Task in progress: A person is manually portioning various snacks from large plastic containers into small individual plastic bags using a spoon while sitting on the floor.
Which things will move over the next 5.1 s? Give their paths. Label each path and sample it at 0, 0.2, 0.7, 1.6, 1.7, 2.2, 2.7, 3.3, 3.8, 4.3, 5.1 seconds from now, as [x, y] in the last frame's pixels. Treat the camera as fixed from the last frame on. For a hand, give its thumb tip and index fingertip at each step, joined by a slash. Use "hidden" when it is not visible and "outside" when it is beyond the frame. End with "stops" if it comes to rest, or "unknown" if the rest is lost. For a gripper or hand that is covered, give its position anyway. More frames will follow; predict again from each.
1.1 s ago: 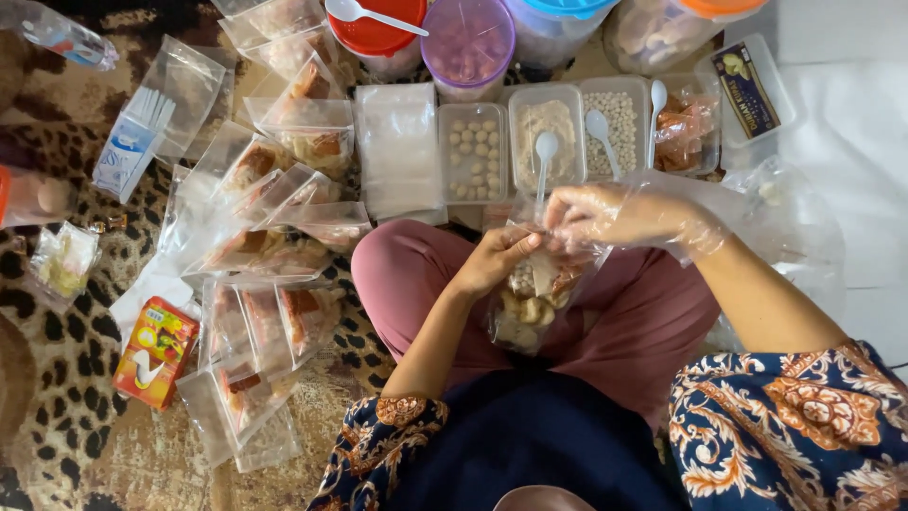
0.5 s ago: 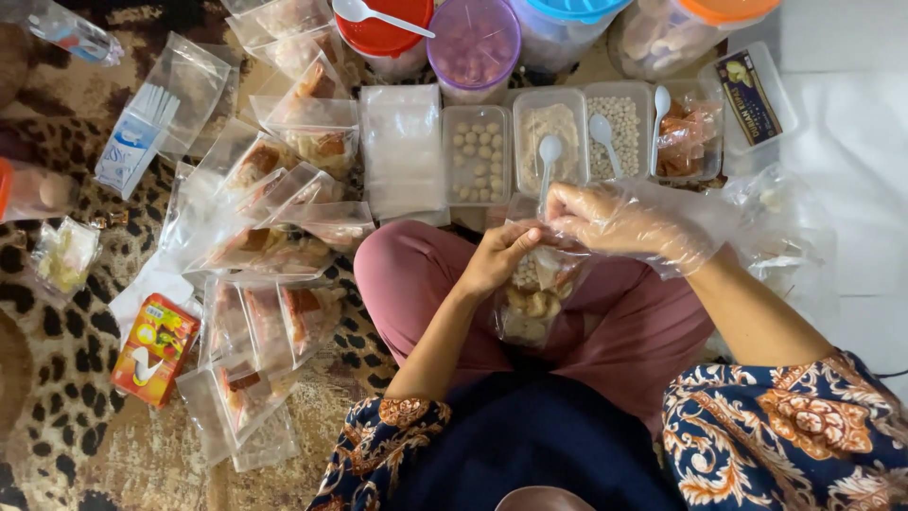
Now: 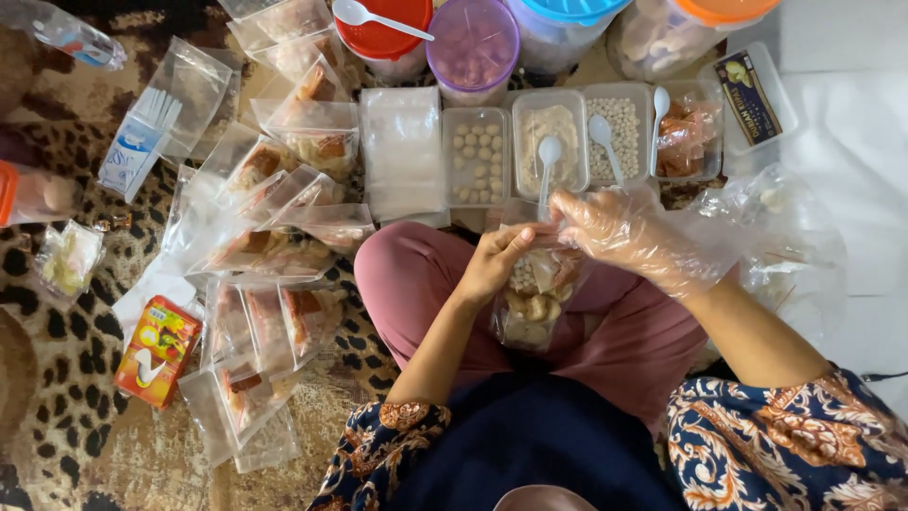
clear zip bag of mixed snacks: [536, 288] [536, 288] [549, 304] [550, 313] stops
left hand: [537, 229]/[555, 233] [534, 223]/[554, 225] [543, 235]/[565, 238] [524, 242]/[545, 258] [524, 242]/[545, 254] [561, 267]/[557, 260] [542, 253]/[550, 258] [531, 249]/[545, 258] [541, 251]/[551, 267] [542, 254]/[553, 264] [539, 257]/[545, 278]
right hand: [563, 233]/[544, 183] [559, 233]/[546, 191] [588, 275]/[600, 249] [562, 249]/[574, 249] [570, 254]/[589, 257] [560, 273]/[586, 263] [552, 248]/[571, 250] [601, 246]/[600, 259] [587, 277]/[584, 256] [571, 260]/[585, 258] [569, 261]/[586, 258]

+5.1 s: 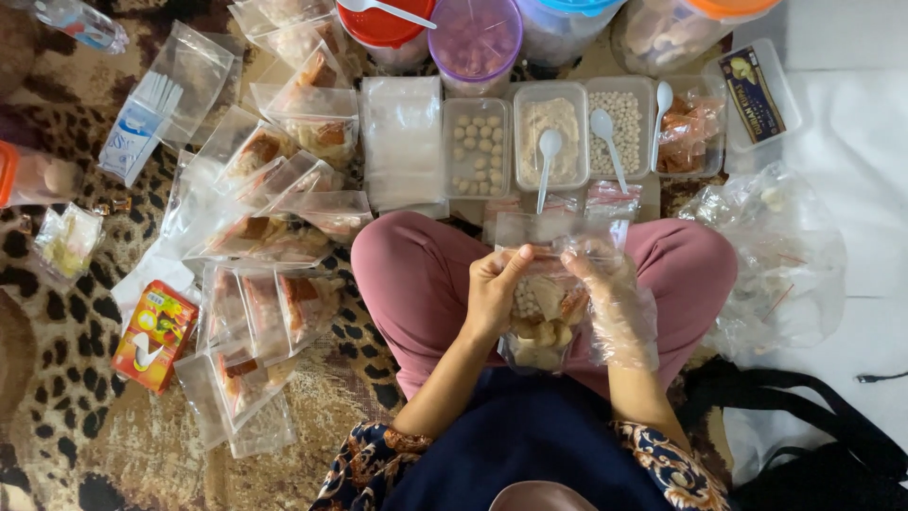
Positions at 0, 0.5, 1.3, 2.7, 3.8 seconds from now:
left hand: [532, 246]/[537, 267] [529, 243]/[528, 270] [529, 247]/[527, 275] [541, 261]/[536, 256] [514, 253]/[514, 256]
right hand: [562, 250]/[580, 249] [584, 250]/[593, 248] [562, 257]/[574, 247] [596, 259]/[607, 248] [603, 280]/[600, 251]

